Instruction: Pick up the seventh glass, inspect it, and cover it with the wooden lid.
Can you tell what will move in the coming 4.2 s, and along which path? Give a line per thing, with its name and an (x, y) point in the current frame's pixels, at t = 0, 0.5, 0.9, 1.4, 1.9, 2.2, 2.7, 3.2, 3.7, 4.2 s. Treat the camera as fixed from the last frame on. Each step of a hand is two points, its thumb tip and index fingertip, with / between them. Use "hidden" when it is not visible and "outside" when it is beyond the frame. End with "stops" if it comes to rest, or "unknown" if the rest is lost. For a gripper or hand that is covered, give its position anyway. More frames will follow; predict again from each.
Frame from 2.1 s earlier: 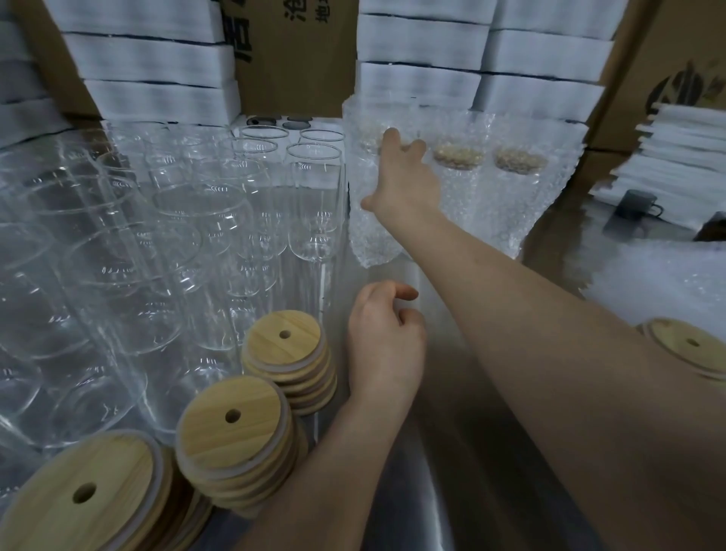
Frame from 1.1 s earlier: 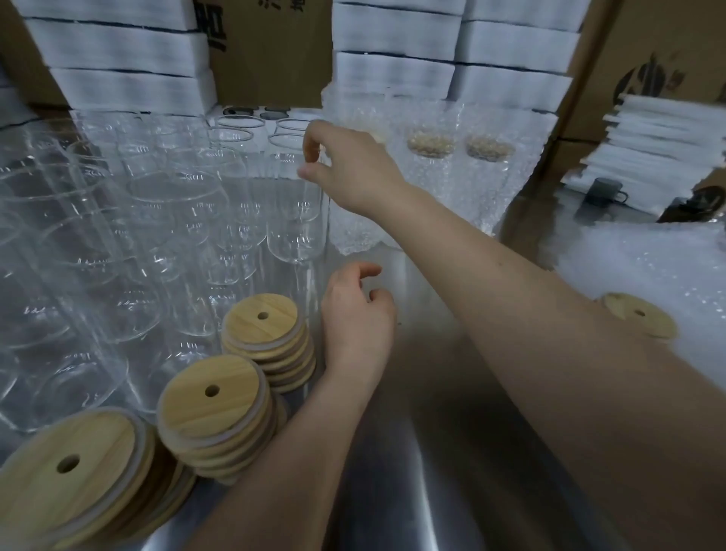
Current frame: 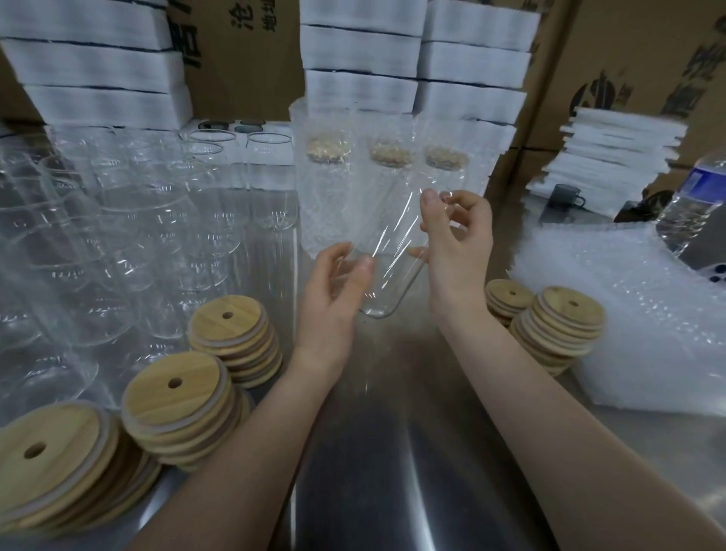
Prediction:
clear drinking glass: (395, 250) (363, 245) (353, 242) (358, 248) (365, 249) stops
left hand: (369, 262)/(361, 248) (392, 283)/(327, 232) (371, 264)/(336, 241) (347, 247)/(332, 227) (384, 263)/(346, 233) (369, 253)/(345, 223) (382, 263)/(334, 221) (360, 248)/(348, 233) (382, 255)/(335, 227) (349, 239)/(356, 232)
right hand: (426, 191)/(443, 196) (390, 206)/(410, 180) (397, 233)/(359, 240) (361, 237)/(377, 222) (405, 208)/(364, 219) (418, 216)/(370, 221) (408, 206)/(365, 214) (413, 219)/(362, 227) (401, 209)/(372, 207) (410, 218)/(356, 229)

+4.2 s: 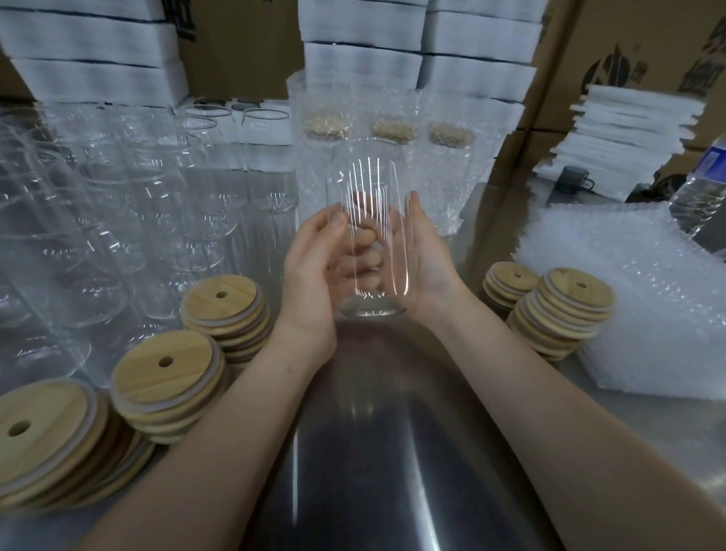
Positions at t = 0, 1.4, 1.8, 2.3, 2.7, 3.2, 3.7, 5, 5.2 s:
clear drinking glass: (369, 231) (370, 235) (373, 235) (373, 240) (359, 218) (376, 233) (371, 244) (379, 238) (386, 244)
left hand: (348, 215)/(355, 209) (379, 238)/(356, 214) (358, 229)/(382, 224) (407, 264)/(358, 218) (392, 260)/(329, 199) (392, 277)/(341, 205) (386, 281)/(344, 207) (393, 282)/(354, 202) (394, 288)/(359, 209)
right hand: (412, 196)/(356, 208) (411, 190)/(362, 192) (399, 201)/(373, 201) (415, 181)/(368, 196) (400, 182)/(364, 176) (401, 184)/(381, 199) (382, 203)/(382, 206) (417, 202)/(387, 201) (413, 199)/(395, 204)

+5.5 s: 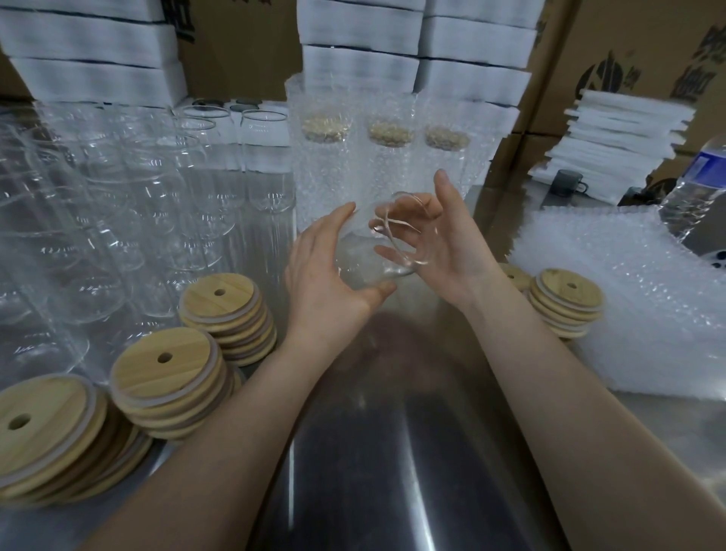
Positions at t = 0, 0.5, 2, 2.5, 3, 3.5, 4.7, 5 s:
clear drinking glass: (380, 241) (329, 226) (350, 245) (340, 250) (340, 244) (356, 246) (332, 228) (334, 232)
left hand: (397, 283)/(355, 206) (344, 212)/(310, 224) (314, 204)/(373, 223) (294, 216)/(363, 227) (300, 215)/(375, 223) (313, 213)/(387, 225) (345, 214)/(342, 225) (370, 253)/(309, 209)
right hand: (427, 174)/(393, 207) (391, 206)/(373, 197) (354, 225)/(351, 201) (365, 256)/(352, 199) (330, 287)/(344, 199) (329, 243)/(367, 211) (406, 220)/(388, 217) (452, 268)/(460, 241)

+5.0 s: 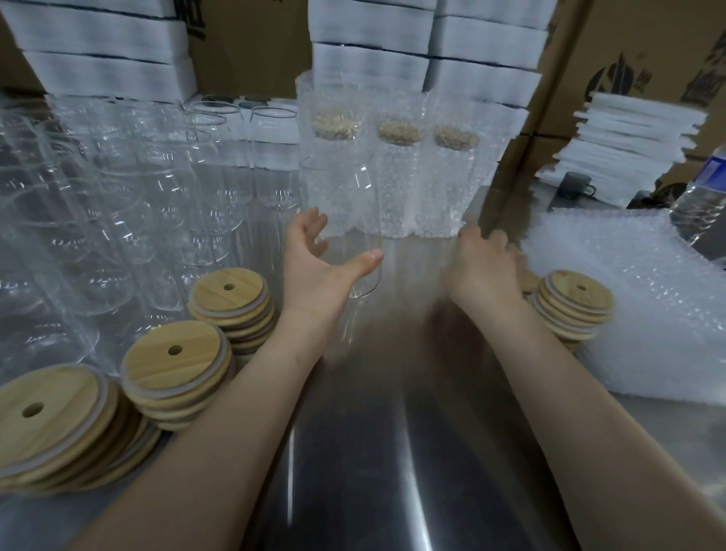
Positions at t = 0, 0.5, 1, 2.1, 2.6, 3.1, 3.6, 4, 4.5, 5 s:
round wooden lid with hole: (525, 281) hidden hidden (420, 252) (412, 237) (421, 240) (414, 239) (417, 236) (423, 227) (433, 232)
left hand: (379, 251)/(319, 206) (369, 254)/(308, 207) (368, 254)/(302, 206) (374, 254)/(294, 212) stops
right hand: (459, 268)/(468, 242) (480, 287)/(477, 261) (458, 272)/(469, 259) (399, 228)/(402, 221) (391, 255)/(397, 203) (423, 211)/(408, 207) (393, 259)/(395, 206) (448, 212)/(407, 193) (440, 205)/(410, 194) (443, 204)/(426, 213)

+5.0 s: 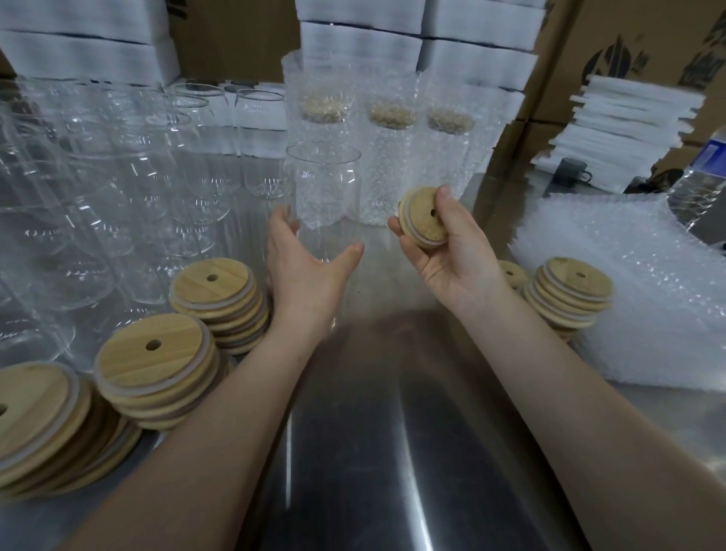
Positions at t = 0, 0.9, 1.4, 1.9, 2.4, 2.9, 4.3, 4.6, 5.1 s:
clear drinking glass: (324, 209) (326, 211) (327, 210) (326, 210) (326, 209) (327, 210) (360, 219) (356, 222) (350, 214)
round wooden lid with hole: (427, 217) (409, 217) (415, 218) (405, 215) (415, 222) (414, 209) (409, 187) (402, 189) (391, 175)
left hand: (359, 239)/(286, 201) (359, 239)/(288, 202) (361, 240)/(290, 201) (361, 240)/(292, 203) (361, 240)/(292, 202) (365, 241)/(289, 198) (352, 266)/(326, 183) (350, 269)/(326, 186) (367, 258)/(311, 187)
right hand: (437, 189)/(420, 199) (418, 201)/(408, 187) (392, 223)/(412, 189) (404, 216)/(399, 190) (420, 193)/(412, 190) (445, 190)/(414, 178) (406, 189)/(400, 154) (402, 194)/(396, 161) (444, 185)/(441, 156)

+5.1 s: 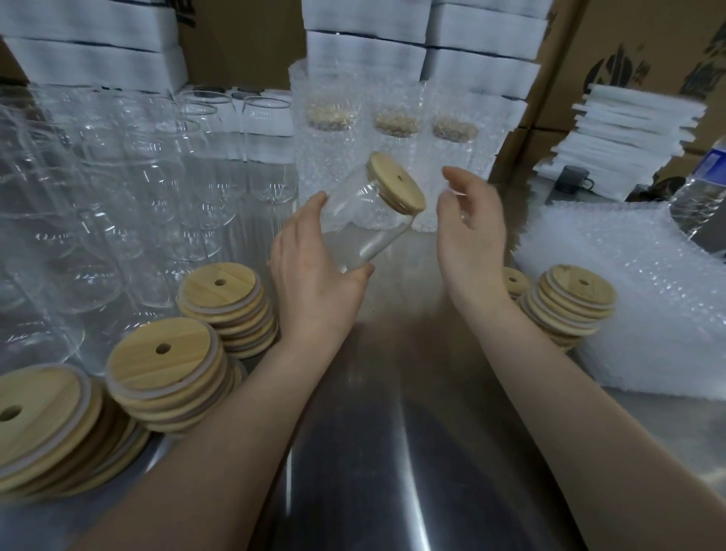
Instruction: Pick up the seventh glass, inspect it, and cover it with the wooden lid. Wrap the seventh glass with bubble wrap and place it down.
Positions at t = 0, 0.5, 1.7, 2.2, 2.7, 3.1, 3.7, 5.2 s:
clear drinking glass: (357, 222) (325, 213) (324, 221) stops
round wooden lid with hole: (396, 183) (327, 159) stops
bubble wrap pouch: (633, 281) (629, 274) (534, 238) (425, 269) (430, 286) (430, 285) (415, 275) (411, 242)
left hand: (372, 264)/(318, 194) (361, 246)/(289, 206) (368, 235)/(379, 197) (408, 276)/(380, 261) (387, 251)/(385, 255) (413, 273)/(390, 241) (400, 282)/(403, 275) (386, 265)/(370, 254)
right hand: (449, 193)/(446, 165) (529, 228)/(548, 211) (439, 184)/(436, 166) (419, 194)/(421, 170) (412, 232)/(401, 226) (394, 260)/(384, 246) (388, 232)/(384, 227) (438, 190)/(418, 142)

